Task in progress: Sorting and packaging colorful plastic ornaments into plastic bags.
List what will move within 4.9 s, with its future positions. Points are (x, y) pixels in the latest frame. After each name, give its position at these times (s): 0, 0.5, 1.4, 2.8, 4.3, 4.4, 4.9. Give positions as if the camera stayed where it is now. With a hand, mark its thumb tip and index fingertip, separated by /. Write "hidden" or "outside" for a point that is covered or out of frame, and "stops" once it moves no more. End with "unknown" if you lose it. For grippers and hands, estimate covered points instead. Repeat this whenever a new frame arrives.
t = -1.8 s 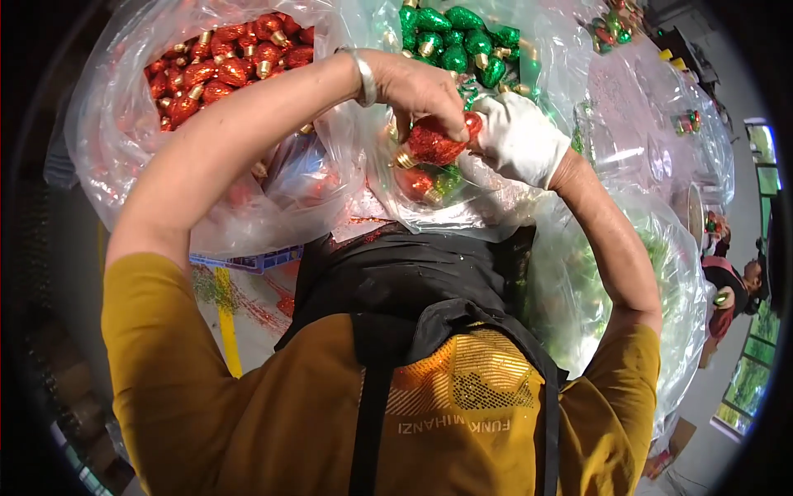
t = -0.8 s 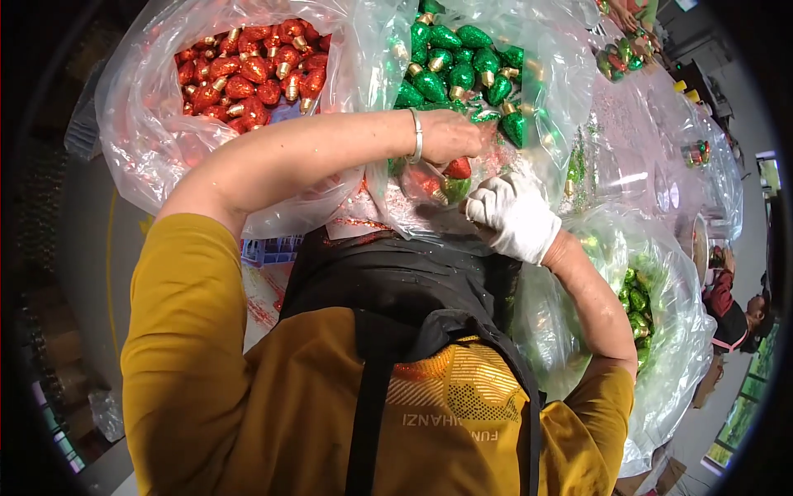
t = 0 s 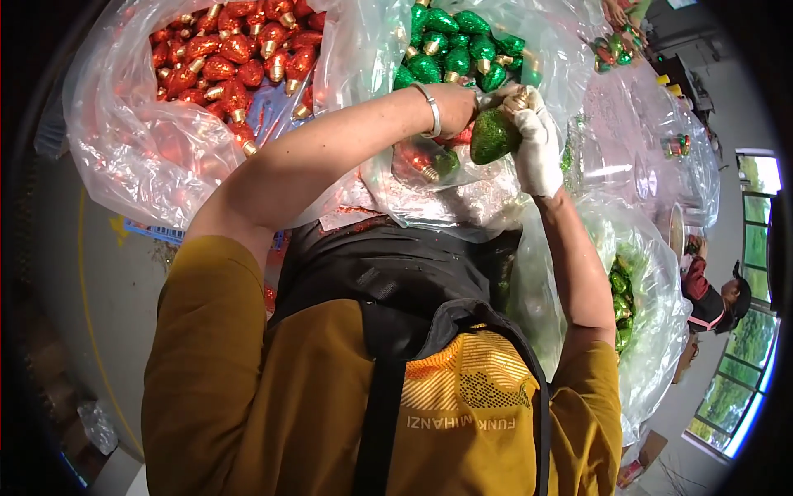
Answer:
clear plastic tub: (429, 161) (429, 161) (429, 161) (428, 145) (425, 145) (422, 145) (416, 128)
red glitter bulb ornament: (462, 134) hidden hidden hidden (424, 134) (418, 125) (407, 115)
lime green glitter bulb ornament: (494, 134) (455, 145) (448, 130) (439, 145) hidden hidden hidden
left hand: (447, 125)/(448, 122) (457, 114)/(457, 112) (456, 107)/(450, 108) (408, 151)/(424, 139) (400, 171)/(404, 161) (400, 167)/(406, 161) (403, 160)/(427, 152)
right hand: (505, 102)/(499, 90) (467, 133)/(468, 118) (479, 156)/(455, 141) (448, 136)/(442, 126) (440, 133)/(440, 132) (432, 130)/(431, 127) (430, 118)/(425, 111)

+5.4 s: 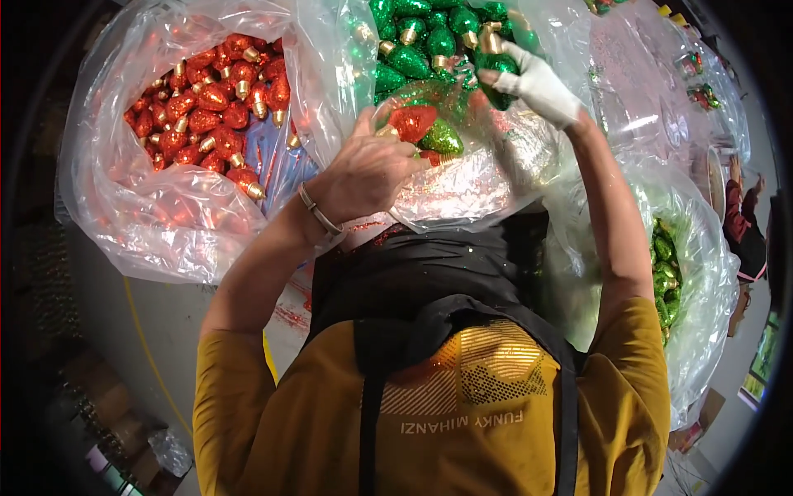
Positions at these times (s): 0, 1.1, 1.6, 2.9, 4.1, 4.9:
clear plastic tub: (424, 126) (433, 131) (436, 139) (417, 143) (453, 158) (428, 149)
red glitter bulb ornament: (411, 123) (411, 123) (411, 123) hidden hidden (436, 116)
dark green glitter bulb ornament: (498, 77) (439, 140) (454, 148) hidden hidden (448, 158)
left hand: (401, 171)/(424, 162) (405, 174)/(418, 169) (411, 178)/(420, 168) (404, 111)/(417, 97) (414, 135)/(398, 111) (428, 157)/(438, 135)
right hand: (482, 81)/(487, 52) (434, 119)/(434, 102) (463, 113)/(464, 109) (429, 151)/(422, 136) (431, 172)/(430, 161) (466, 170)/(471, 157)

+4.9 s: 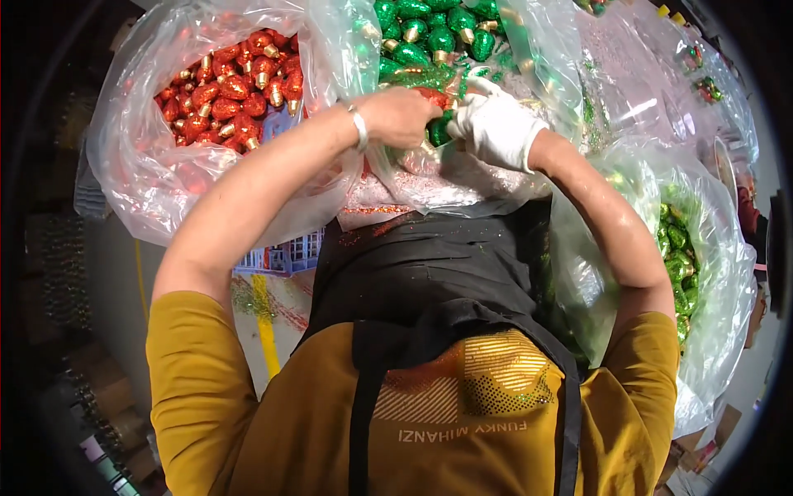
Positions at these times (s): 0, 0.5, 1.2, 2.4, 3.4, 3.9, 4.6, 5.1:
clear plastic tub: (431, 139) (444, 120) (449, 104) (475, 161) (470, 161) (445, 166) (455, 167) (427, 152)
red glitter bulb ornament: (431, 98) (450, 84) (450, 110) (436, 124) (436, 124) (436, 124) hidden hidden
lime green glitter bulb ornament: hidden hidden (424, 88) (411, 145) (411, 145) (411, 145) hidden hidden
dark green glitter bulb ornament: (440, 129) (459, 96) (458, 72) (471, 159) (471, 159) hidden hidden hidden
red glitter bulb ornament: hidden hidden hidden (254, 160) (469, 138) (470, 170) (469, 174) (451, 160)
dark green glitter bulb ornament: hidden hidden hidden (476, 35) (508, 50) (462, 113) (421, 124) (402, 106)
lime green glitter bulb ornament: hidden hidden hidden hidden (540, 122) hidden hidden (475, 141)
left hand: (424, 132)/(433, 115) (430, 107)/(447, 80) (441, 85)/(438, 63) (238, 129)/(236, 126) (448, 155)/(465, 116) (448, 192)/(458, 157) (434, 196)/(450, 171) (433, 183)/(451, 157)
right hand: (460, 144)/(465, 132) (634, 191)/(629, 174) (642, 274)/(639, 268) (476, 44)/(479, 31) (510, 75)/(507, 51) (476, 140)/(460, 86) (452, 141)/(444, 116) (414, 130)/(433, 117)

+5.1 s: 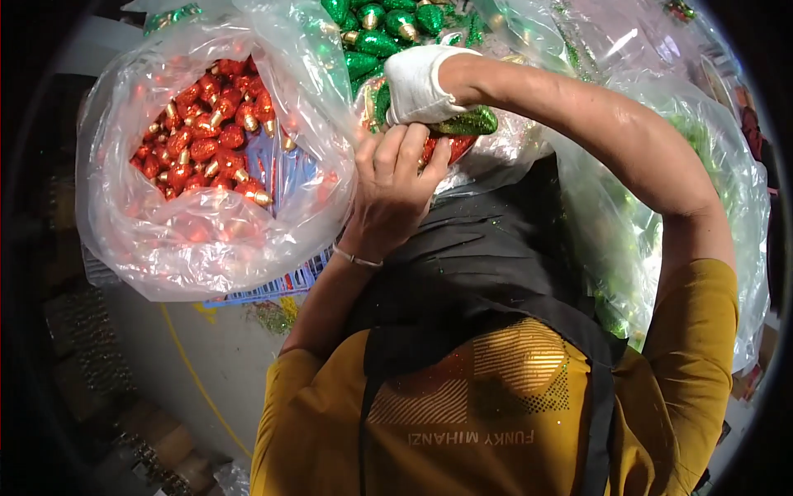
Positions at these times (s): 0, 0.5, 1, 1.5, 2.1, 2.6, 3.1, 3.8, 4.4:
clear plastic tub: (421, 139) (424, 129) (426, 124) (437, 131) (438, 124) (440, 125) (425, 127) (528, 72) outside
red glitter bulb ornament: (449, 148) (447, 135) (448, 138) (459, 151) (455, 140) (451, 130) (438, 129) (565, 38) outside
dark green glitter bulb ornament: (383, 104) (383, 119) (407, 115) hidden hidden hidden hidden (521, 4) outside
lime green glitter bulb ornament: (468, 122) (473, 120) (478, 118) (468, 116) (457, 113) (430, 92) (483, 48) outside outside
left hand: (435, 175)/(448, 146) (436, 170)/(439, 140) (437, 171)/(431, 144) (449, 179)/(442, 143) (443, 170)/(436, 129) (443, 160)/(429, 116) (445, 152)/(420, 74) (367, 107)/(313, 32) (214, 155)/(208, 146)
right hand: (402, 126)/(418, 107) (425, 116)/(402, 107) (405, 97)/(402, 83) (395, 109)/(386, 116) (384, 68)/(398, 63) (452, 73)/(457, 62) (451, 91)/(437, 77) (601, 60)/(607, 45) outside

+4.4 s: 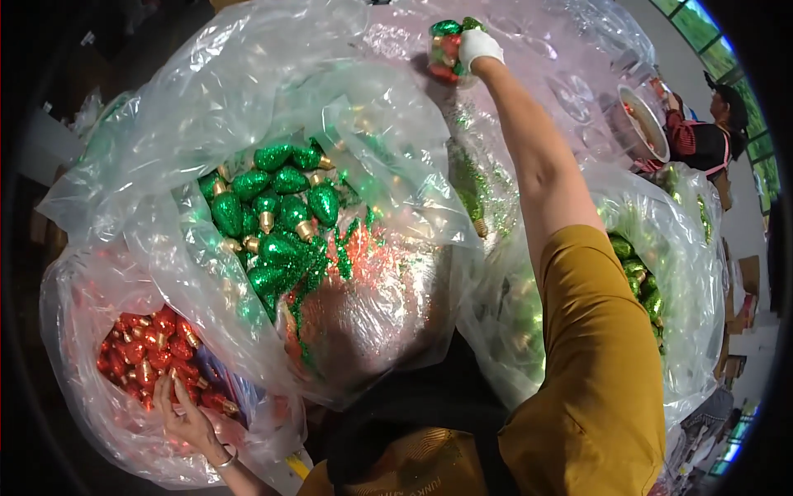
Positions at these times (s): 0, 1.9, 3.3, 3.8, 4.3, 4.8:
clear plastic tub: hidden hidden (350, 384) (335, 392) (341, 402) (341, 401)
red glitter bulb ornament: (217, 402) (213, 389) (366, 383) (346, 387) (345, 406) (340, 406)
lime green glitter bulb ornament: hidden hidden (353, 179) (349, 228) (345, 297) (344, 385)
left hand: (176, 384)/(167, 375) (227, 398)/(219, 388) (359, 378)/(348, 349) (340, 404)/(331, 386) (334, 404)/(333, 394) (329, 406)/(328, 396)
right hand: (463, 44)/(465, 38) (476, 198)/(474, 188) (322, 206)/(326, 183) (300, 206)/(298, 195) (336, 198)/(333, 180) (265, 314)/(246, 275)

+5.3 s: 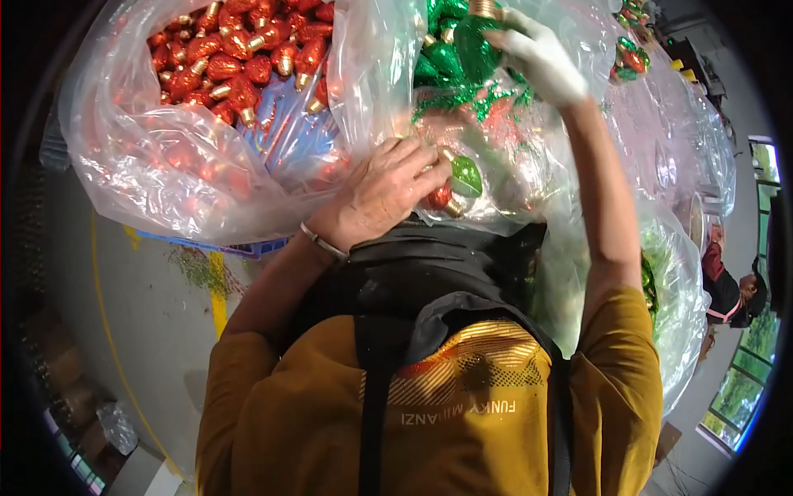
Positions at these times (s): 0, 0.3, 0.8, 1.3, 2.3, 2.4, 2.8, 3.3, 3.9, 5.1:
clear plastic tub: (446, 184) (454, 176) (465, 188) (462, 176) (462, 162) (461, 165) (487, 161) (487, 161) hidden (442, 167)
red glitter bulb ornament: (441, 196) (451, 196) (448, 195) (443, 186) (429, 172) (440, 174) (474, 166) stops
lime green glitter bulb ornament: (465, 175) (463, 170) (461, 162) (459, 155) (500, 151) stops
dark green glitter bulb ornament: (478, 45) (482, 157) (482, 201) (494, 185) (494, 185) (494, 185) (494, 185) (494, 185) hidden (471, 213)
red glitter bulb ornament: hidden hidden hidden hidden hidden hidden hidden hidden (500, 166) (498, 81)
left hand: (423, 186)/(443, 169) (424, 187)/(441, 176) (430, 183)/(446, 174) (432, 181)/(445, 174) (425, 181)/(425, 178) (438, 188)/(441, 184) (315, 115)/(312, 107) (342, 96)/(327, 83) (476, 186)/(488, 123) (497, 82)/(486, 82)
right hand: (485, 45)/(478, 29) (482, 176)/(484, 150) (458, 190)/(450, 170) (467, 155)/(471, 147) (634, 283)/(633, 276) (619, 269)/(620, 257) (671, 235)/(664, 233) (525, 195)/(531, 171) (463, 197)/(455, 184) (499, 239)/(474, 186)

